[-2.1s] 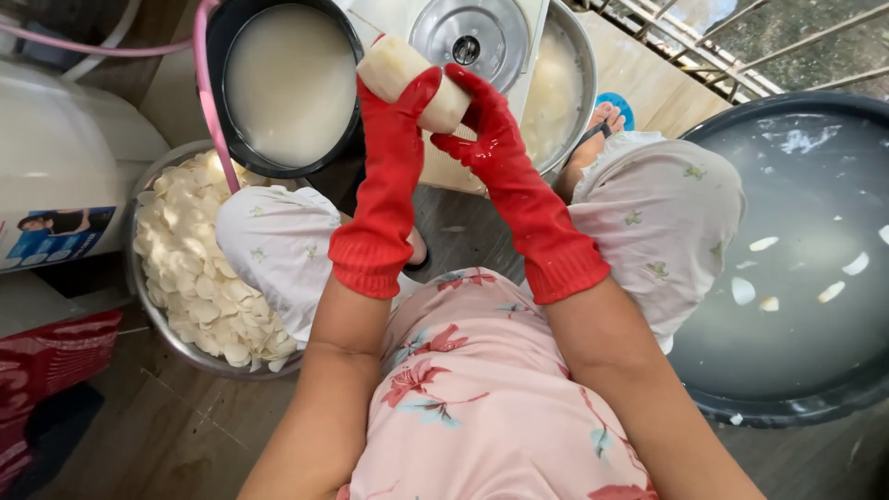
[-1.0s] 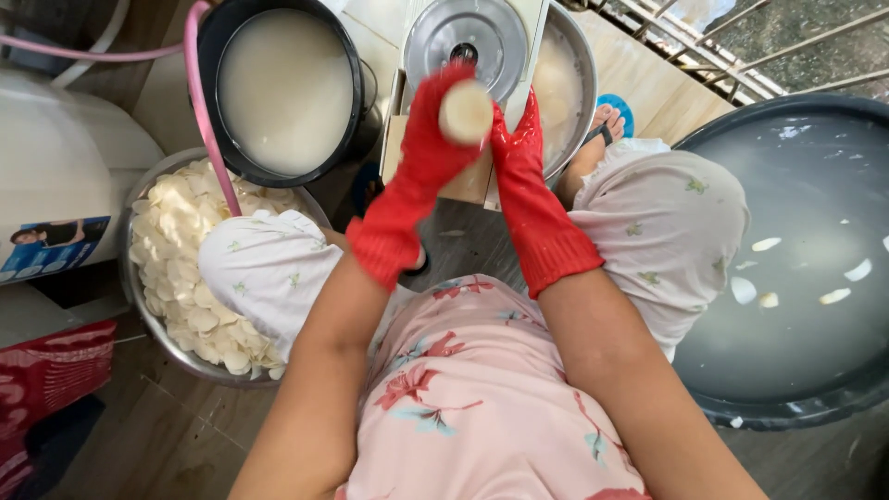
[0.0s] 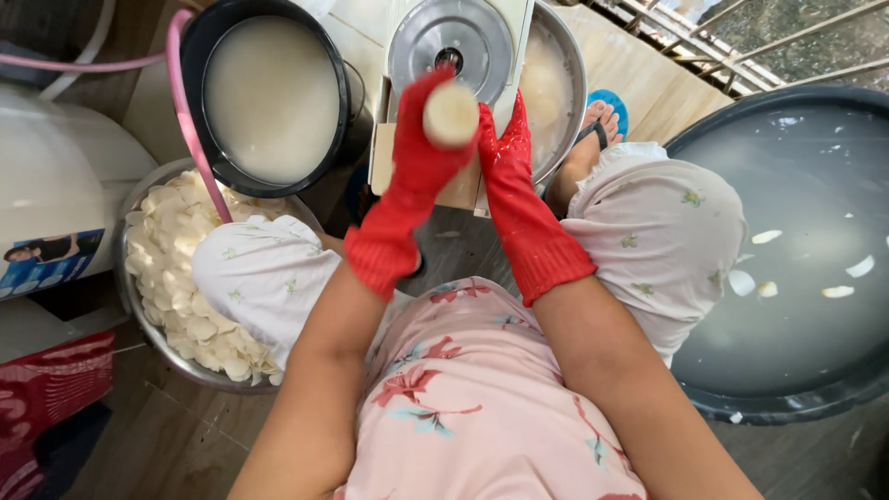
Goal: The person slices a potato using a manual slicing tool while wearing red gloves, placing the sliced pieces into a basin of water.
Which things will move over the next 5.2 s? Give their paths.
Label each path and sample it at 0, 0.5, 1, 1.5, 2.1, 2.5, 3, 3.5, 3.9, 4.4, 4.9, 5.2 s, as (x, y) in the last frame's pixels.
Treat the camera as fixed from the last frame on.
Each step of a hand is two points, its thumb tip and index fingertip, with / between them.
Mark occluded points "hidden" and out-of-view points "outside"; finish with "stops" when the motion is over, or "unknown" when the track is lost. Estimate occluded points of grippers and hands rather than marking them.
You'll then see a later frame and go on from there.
peeled white potato: (450, 112) (444, 117) (449, 116) (439, 115) (432, 158) (435, 121) (431, 122) (430, 66) (431, 84) (434, 45) (436, 59) (432, 119)
left hand: (482, 128)/(443, 72) (476, 133)/(433, 80) (483, 130)/(442, 78) (473, 126)/(428, 77) (464, 163)/(418, 124) (470, 132)/(421, 85) (468, 133)/(413, 88) (469, 80)/(388, 18) (471, 100)/(427, 48) (467, 52)/(422, 18) (471, 80)/(430, 23) (468, 136)/(407, 74)
right hand: (482, 105)/(514, 85) (483, 102)/(513, 82) (483, 103)/(513, 84) (484, 102)/(513, 85) (484, 101)/(510, 82) (483, 103)/(511, 84) (484, 103)/(511, 83) (481, 105)/(527, 69) (475, 108)/(488, 73) (474, 99)/(514, 78) stops

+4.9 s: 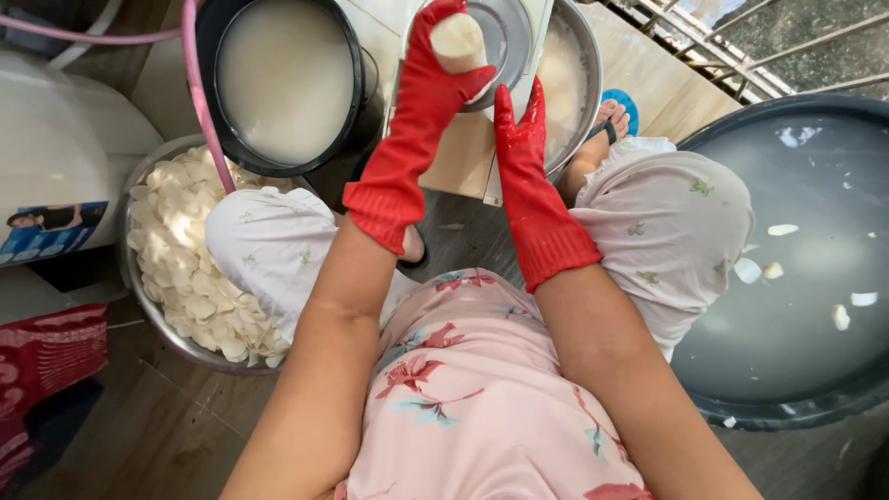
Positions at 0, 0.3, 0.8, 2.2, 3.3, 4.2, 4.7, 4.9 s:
peeled white potato: (458, 44) (451, 104) (437, 128) (445, 60) (449, 37) (427, 78) (432, 119) (423, 135)
left hand: (492, 68)/(455, 7) (485, 124)/(430, 57) (472, 148)/(418, 102) (491, 69)/(422, 25) (490, 47)/(426, 8) (400, 63)/(432, 49) (402, 114)/(392, 63) (404, 142)/(398, 106)
right hand: (502, 89)/(535, 73) (500, 90)/(532, 71) (500, 90)/(538, 77) (488, 91)/(532, 74) (488, 92)/(529, 72) (530, 77)/(541, 52) (451, 150)/(469, 84) (448, 167)/(457, 85)

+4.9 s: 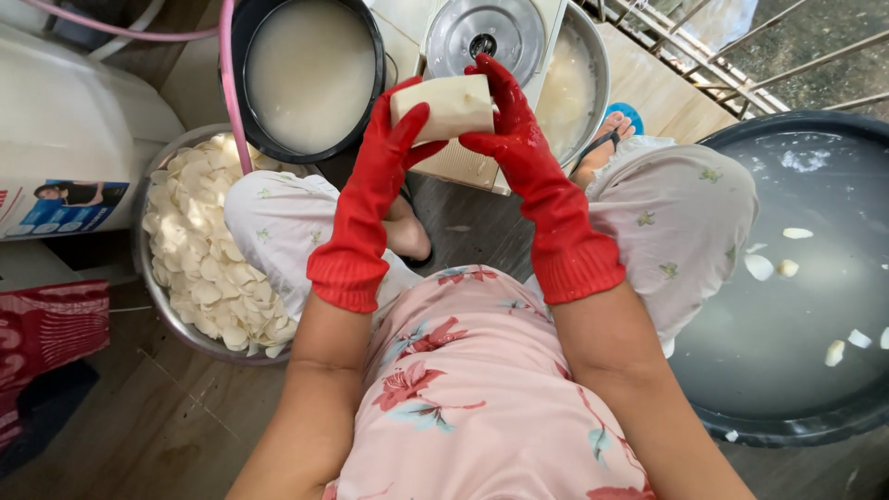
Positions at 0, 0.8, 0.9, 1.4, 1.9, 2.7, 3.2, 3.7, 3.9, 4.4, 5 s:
peeled white potato: (442, 107) (465, 160) (458, 155) (452, 144) (472, 112) (479, 82) (479, 68) (482, 67) (469, 118) (467, 128) (463, 136)
left hand: (425, 108)/(420, 81) (435, 167)/(480, 171) (444, 166)/(457, 140) (456, 178)/(435, 122) (475, 148)/(451, 92) (493, 112)/(466, 53) (498, 96)/(470, 37) (503, 94)/(475, 36) (480, 149)/(466, 90) (480, 158)/(462, 100) (476, 165)/(454, 110)
right hand: (463, 140)/(477, 59) (486, 103)/(479, 75) (486, 96)/(477, 77) (517, 87)/(550, 62) (497, 92)/(547, 68) (501, 88)/(545, 71) (496, 89)/(542, 70) (498, 89)/(545, 68) stops

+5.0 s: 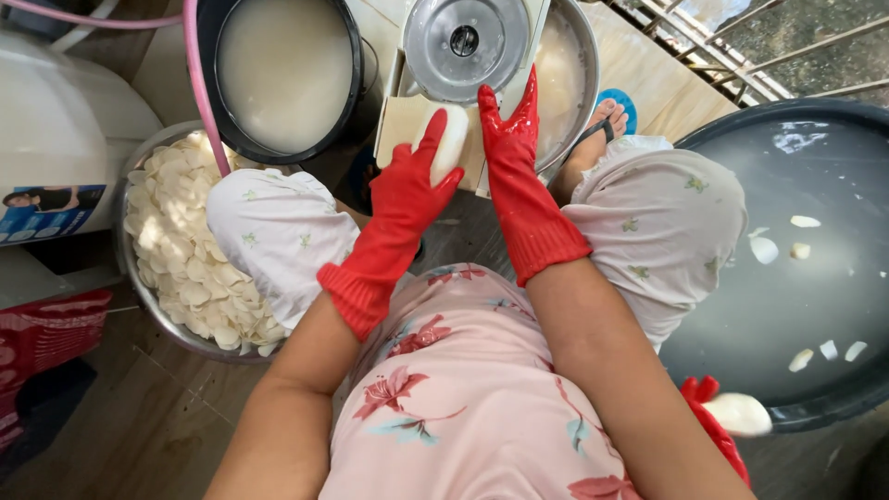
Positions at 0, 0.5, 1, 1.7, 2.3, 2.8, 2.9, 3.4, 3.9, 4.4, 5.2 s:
peeled white potato: (446, 143) (430, 75) (460, 81) (458, 82) (449, 137) (451, 135) (451, 137) (419, 99) (420, 127) (417, 108) (408, 119)
left hand: (460, 172)/(435, 116) (417, 68)/(418, 39) (481, 105)/(448, 47) (482, 109)/(446, 45) (464, 165)/(437, 107) (465, 165)/(441, 105) (464, 165)/(439, 110) (387, 89)/(435, 100) (423, 152)/(414, 103) (447, 109)/(393, 62) (445, 127)/(382, 88)
right hand: (482, 87)/(535, 65) (483, 92)/(533, 70) (481, 93)/(530, 69) (480, 89)/(530, 66) (480, 91)/(531, 70) (481, 91)/(534, 71) (480, 92)/(532, 70) (488, 97)/(541, 66) (452, 136)/(447, 108) (458, 131)/(447, 95) (472, 94)/(534, 81)

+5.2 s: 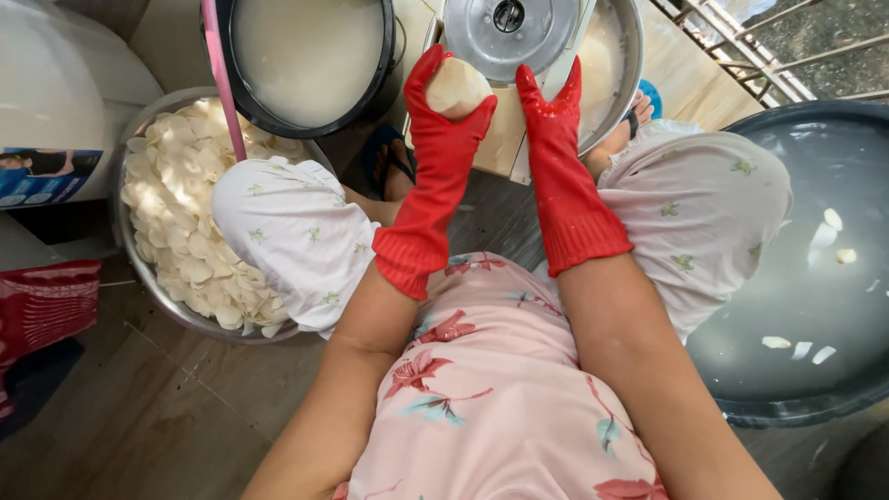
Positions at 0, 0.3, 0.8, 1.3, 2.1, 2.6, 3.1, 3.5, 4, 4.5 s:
peeled white potato: (457, 89) (467, 97) (473, 107) (477, 78) (484, 95) (490, 88) (500, 91) (484, 132) (486, 121) (488, 121)
left hand: (494, 101)/(433, 54) (505, 109)/(441, 61) (506, 119)/(451, 72) (509, 92)/(452, 38) (470, 130)/(513, 56) (481, 104)/(501, 63) (484, 108)/(507, 59) (466, 145)/(494, 113) (471, 148)/(495, 100) (482, 147)/(494, 96)

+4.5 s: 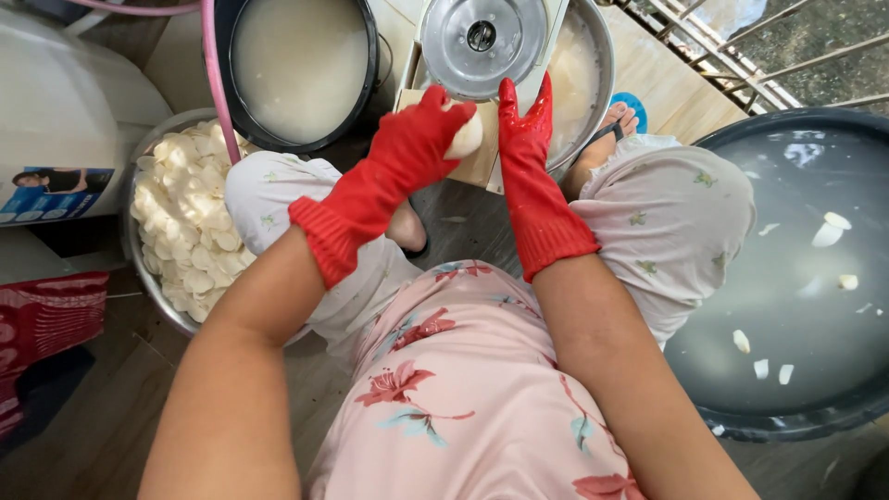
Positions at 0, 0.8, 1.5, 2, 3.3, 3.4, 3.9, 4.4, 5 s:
peeled white potato: (461, 132) (472, 70) (462, 122) (460, 124) (468, 61) (460, 109) (461, 110) (462, 108) (451, 132)
left hand: (457, 156)/(466, 108) (474, 98)/(472, 30) (465, 145)/(459, 90) (467, 148)/(453, 96) (480, 82)/(455, 29) (467, 132)/(447, 79) (468, 131)/(447, 81) (468, 132)/(445, 80) (461, 153)/(433, 103)

